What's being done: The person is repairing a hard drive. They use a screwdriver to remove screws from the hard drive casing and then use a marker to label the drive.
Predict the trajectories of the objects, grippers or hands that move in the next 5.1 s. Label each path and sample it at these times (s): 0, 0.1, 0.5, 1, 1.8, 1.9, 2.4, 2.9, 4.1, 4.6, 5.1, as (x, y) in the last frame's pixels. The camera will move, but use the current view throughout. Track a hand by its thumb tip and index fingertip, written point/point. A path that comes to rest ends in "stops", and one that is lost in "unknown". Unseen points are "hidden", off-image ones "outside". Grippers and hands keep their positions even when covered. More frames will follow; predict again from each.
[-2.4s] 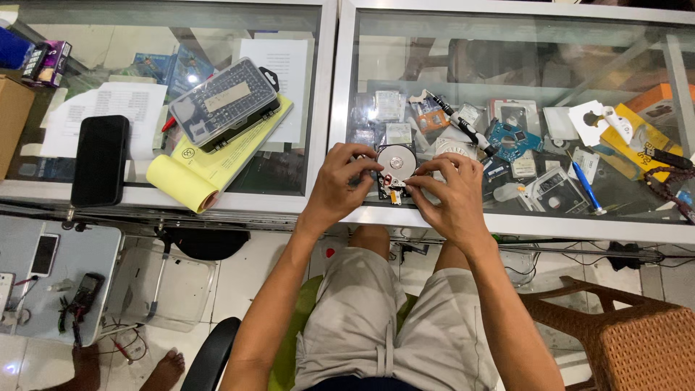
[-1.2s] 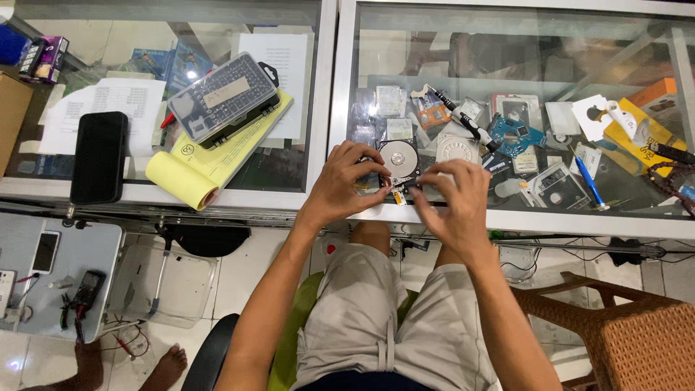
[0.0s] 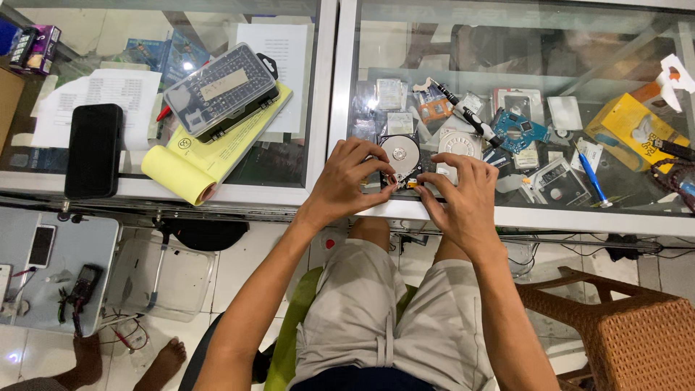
left hand: (391, 185)/(389, 176) (391, 186)/(388, 176) (393, 187)/(389, 176) (391, 188)/(386, 179) (390, 188)/(385, 178) (390, 189)/(387, 176) (395, 193)/(403, 185) (396, 193)/(404, 184) (394, 193)/(406, 184) stops
right hand: (421, 184)/(422, 179) (421, 185)/(422, 179) (418, 185)/(418, 181) (420, 189)/(417, 188) (419, 189)/(416, 186) (420, 189)/(416, 187) (437, 184)/(433, 181) (431, 188)/(421, 177) (422, 185)/(419, 182) (429, 191)/(419, 186) (428, 193)/(419, 187)

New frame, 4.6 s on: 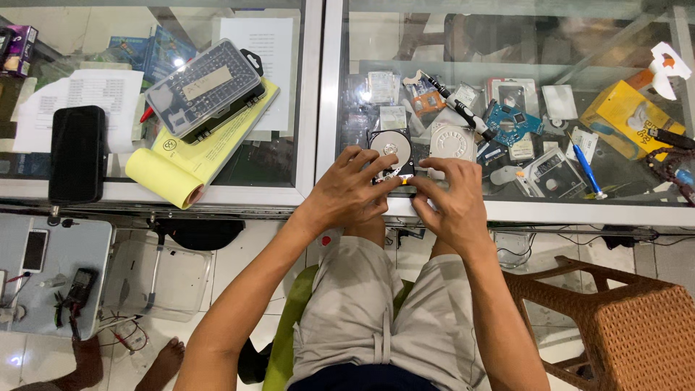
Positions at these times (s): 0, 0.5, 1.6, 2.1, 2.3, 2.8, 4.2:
left hand: (384, 193)/(400, 180) (386, 195)/(402, 180) (383, 190)/(397, 179) (386, 190)/(395, 179) (392, 195)/(383, 171) (387, 189)/(378, 179) (389, 187)/(383, 183)

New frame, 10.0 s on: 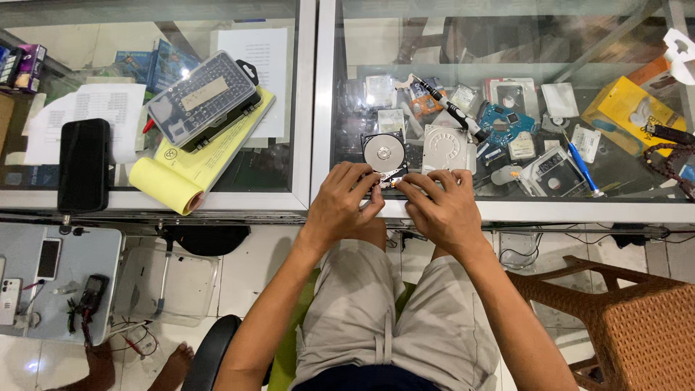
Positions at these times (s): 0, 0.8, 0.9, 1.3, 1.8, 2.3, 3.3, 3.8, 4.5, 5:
left hand: (379, 186)/(380, 179) (384, 193)/(384, 182) (384, 193)/(385, 182) (384, 192)/(383, 182) (380, 192)/(380, 184) (363, 182)/(375, 178) (378, 196)/(388, 185) (388, 198)/(393, 185) (385, 196)/(392, 184) (382, 194)/(390, 184)

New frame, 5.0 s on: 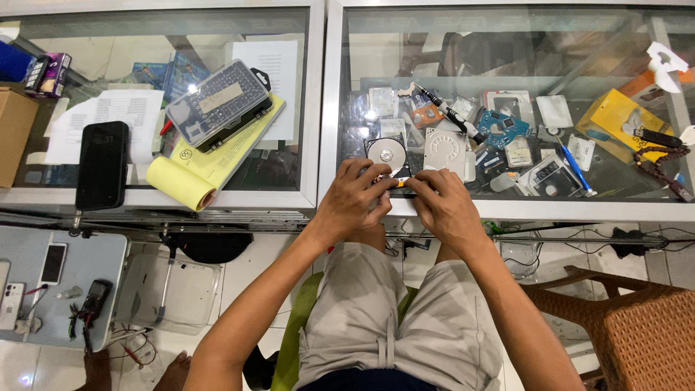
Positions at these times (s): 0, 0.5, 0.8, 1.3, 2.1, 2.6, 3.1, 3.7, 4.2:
left hand: (386, 191)/(394, 182) (392, 195)/(399, 183) (396, 193)/(399, 184) (391, 185)/(399, 181) (389, 186)/(398, 180) (389, 186)/(397, 180) (392, 187)/(394, 186) (404, 179)/(398, 180) (406, 181)/(402, 182)
right hand: (420, 189)/(406, 183) (426, 191)/(415, 181) (533, 165)/(530, 163) (475, 95)/(480, 94) (491, 93)/(486, 92) (471, 97)/(475, 97) (536, 103)/(531, 108) (444, 195)/(442, 198) (490, 179)/(493, 181)

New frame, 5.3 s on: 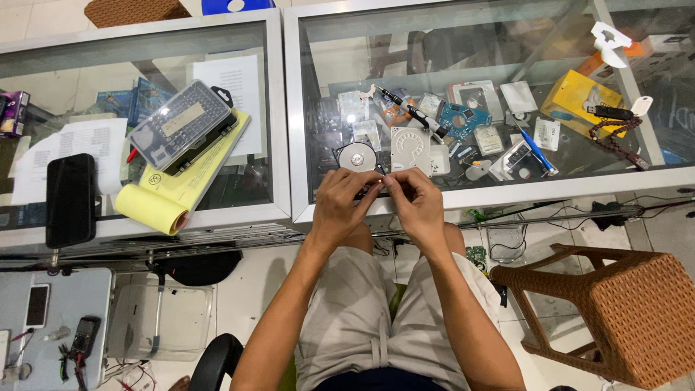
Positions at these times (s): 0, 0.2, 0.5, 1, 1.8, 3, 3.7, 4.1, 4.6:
black and silver screwdriver: (413, 111) (413, 111) (413, 111) (413, 111) (423, 105) (506, 94) (440, 140) (395, 171) (402, 181)
right hand: (388, 178)/(385, 181) (386, 178)/(382, 178) (388, 181)/(380, 176) (408, 178)/(401, 174) (425, 111)/(430, 104) (501, 99)/(511, 101) (506, 86)/(519, 105) (397, 172)/(389, 167) (390, 183)/(391, 177)

